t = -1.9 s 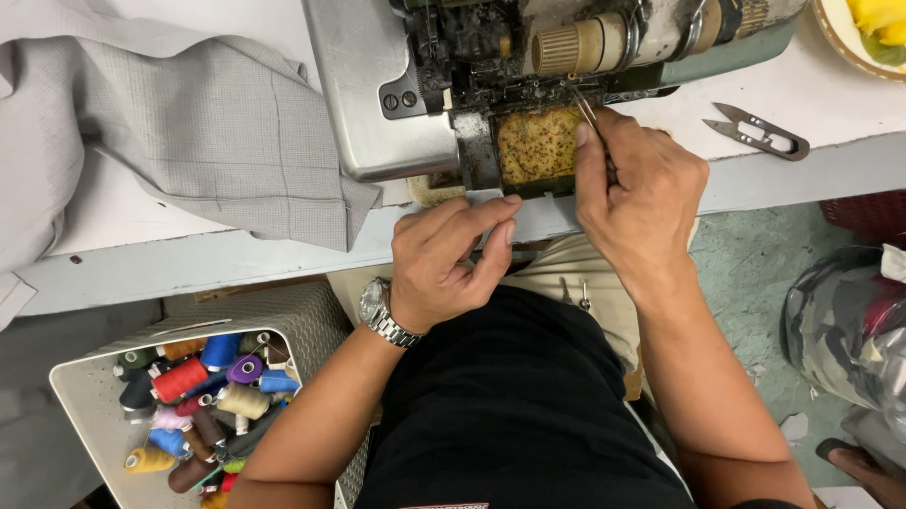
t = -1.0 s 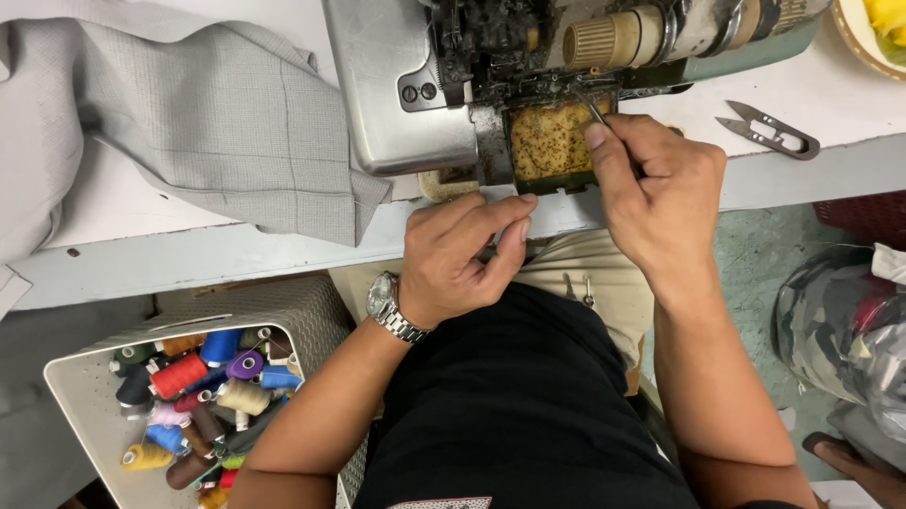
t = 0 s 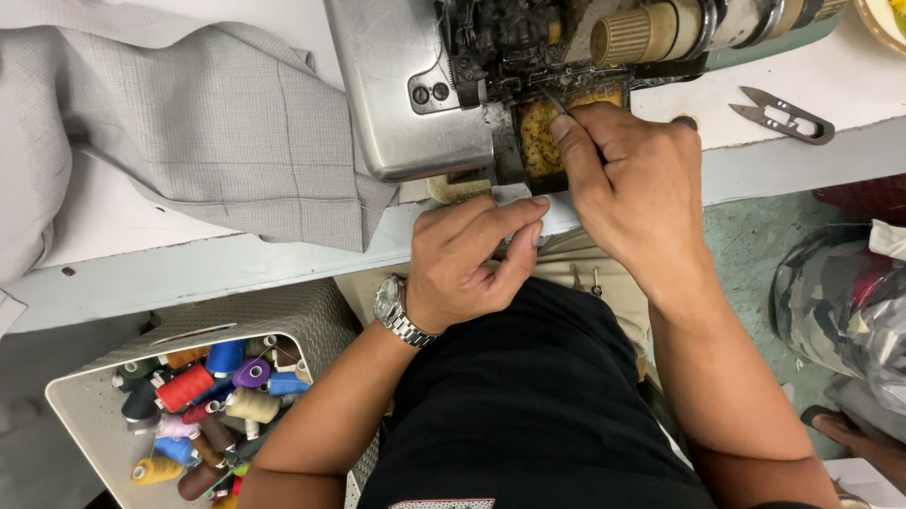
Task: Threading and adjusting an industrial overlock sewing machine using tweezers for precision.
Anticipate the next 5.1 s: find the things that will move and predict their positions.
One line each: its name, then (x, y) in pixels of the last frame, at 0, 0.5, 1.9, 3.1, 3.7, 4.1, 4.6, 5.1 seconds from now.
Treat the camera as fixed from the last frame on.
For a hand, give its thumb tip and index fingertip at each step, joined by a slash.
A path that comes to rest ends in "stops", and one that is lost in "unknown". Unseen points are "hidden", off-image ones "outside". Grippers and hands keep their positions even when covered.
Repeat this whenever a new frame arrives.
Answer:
metal tweezers: (562, 109) (580, 119) (574, 116) (554, 117) stops
right hand: (567, 120)/(593, 175) (577, 121)/(595, 170) (574, 124)/(581, 123) (561, 125)/(563, 111) (561, 124)/(562, 99) (562, 121)/(562, 97) (565, 125)/(563, 112) (559, 124)/(563, 102)

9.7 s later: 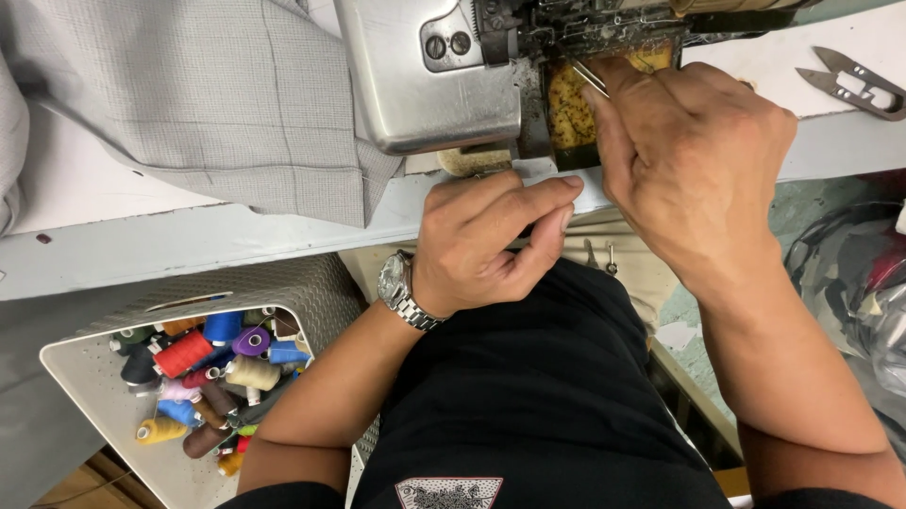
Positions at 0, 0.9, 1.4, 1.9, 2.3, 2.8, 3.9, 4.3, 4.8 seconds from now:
metal tweezers: (592, 81) (589, 85) (582, 118) (613, 100) (605, 73) (597, 51) (572, 66) (611, 106) (590, 110)
left hand: (566, 196)/(573, 185) (565, 196)/(574, 185) (563, 200)/(570, 186) (568, 165)/(577, 138) (562, 202)/(573, 177) (539, 214)/(546, 191) (497, 177)/(503, 162) stops
right hand: (598, 87)/(594, 63) (591, 89)/(597, 65) (592, 125)/(589, 113) (609, 102)/(620, 134) (594, 82)/(609, 113) (601, 73)/(600, 92) (576, 84)/(585, 120) (588, 114)/(591, 106) (604, 114)/(608, 84)

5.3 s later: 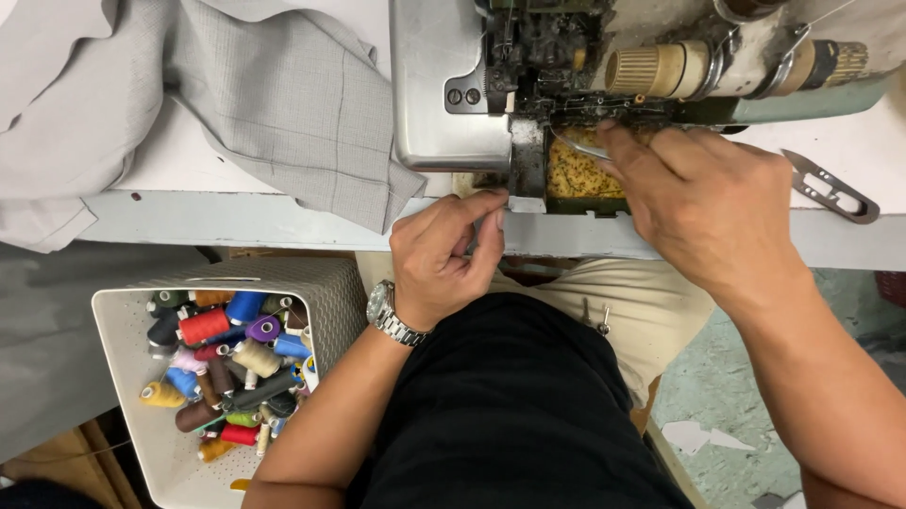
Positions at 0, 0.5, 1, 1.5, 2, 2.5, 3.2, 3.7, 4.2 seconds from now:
metal tweezers: (585, 150) (566, 146) (564, 148) (580, 151) (573, 153) (571, 156) (554, 132) (573, 182) (591, 188)
left hand: (496, 209)/(503, 198) (496, 210)/(503, 199) (540, 179)/(545, 161) (534, 151)/(543, 144) (531, 154)/(533, 156) (538, 153)/(539, 151) (486, 196)/(492, 184) (514, 203)/(511, 189) (545, 184)/(544, 167)
right hand: (617, 129)/(612, 134) (583, 141)/(585, 130) (586, 149)/(580, 143) (586, 154)/(592, 146) (584, 164)/(589, 134) (586, 162)/(589, 142) (567, 137)/(564, 172) (586, 196)/(602, 233) (596, 213)/(602, 188)

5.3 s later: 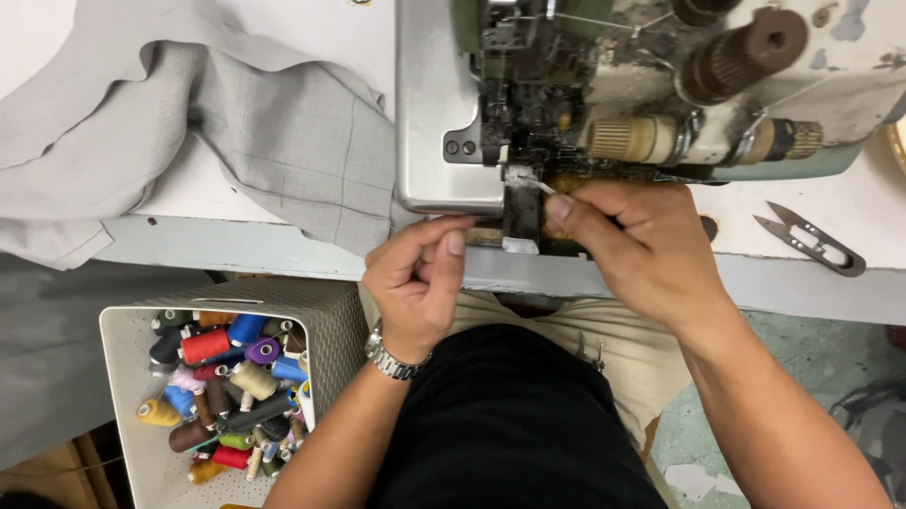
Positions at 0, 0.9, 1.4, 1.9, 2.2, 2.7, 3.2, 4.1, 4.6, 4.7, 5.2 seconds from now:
metal tweezers: (545, 188) (545, 174) (559, 174) (550, 165) (549, 169) (546, 161) (549, 177) (540, 174) (545, 177) stops
left hand: (456, 236)/(466, 223) (461, 239)/(472, 226) (463, 239)/(473, 228) (462, 239)/(472, 228) (465, 243)/(476, 230) stops
right hand: (555, 204)/(551, 225) (552, 184)/(544, 213) (555, 188)/(569, 221) (552, 180)/(559, 216) (553, 183)/(566, 227) (542, 172)/(556, 214) (537, 177)/(548, 203) (536, 177)/(539, 202) (536, 183)/(548, 212) (539, 184)/(547, 205) (538, 177)/(553, 190)

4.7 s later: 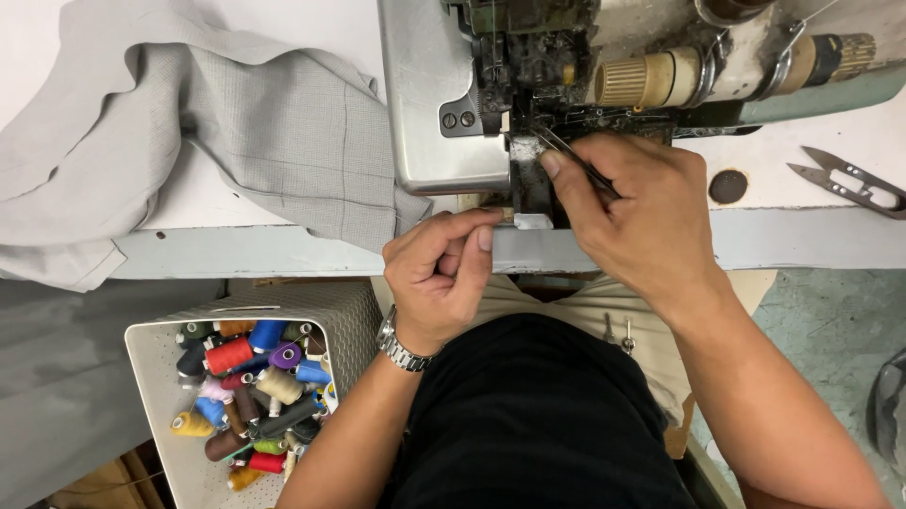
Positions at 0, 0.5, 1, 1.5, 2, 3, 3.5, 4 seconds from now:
right hand: (553, 152)/(564, 175) (551, 145)/(569, 158) (549, 147)/(568, 158) (548, 140)/(565, 151) (553, 148)/(577, 197) (553, 141)/(592, 200) (548, 133)/(579, 183) (537, 133)/(590, 187)

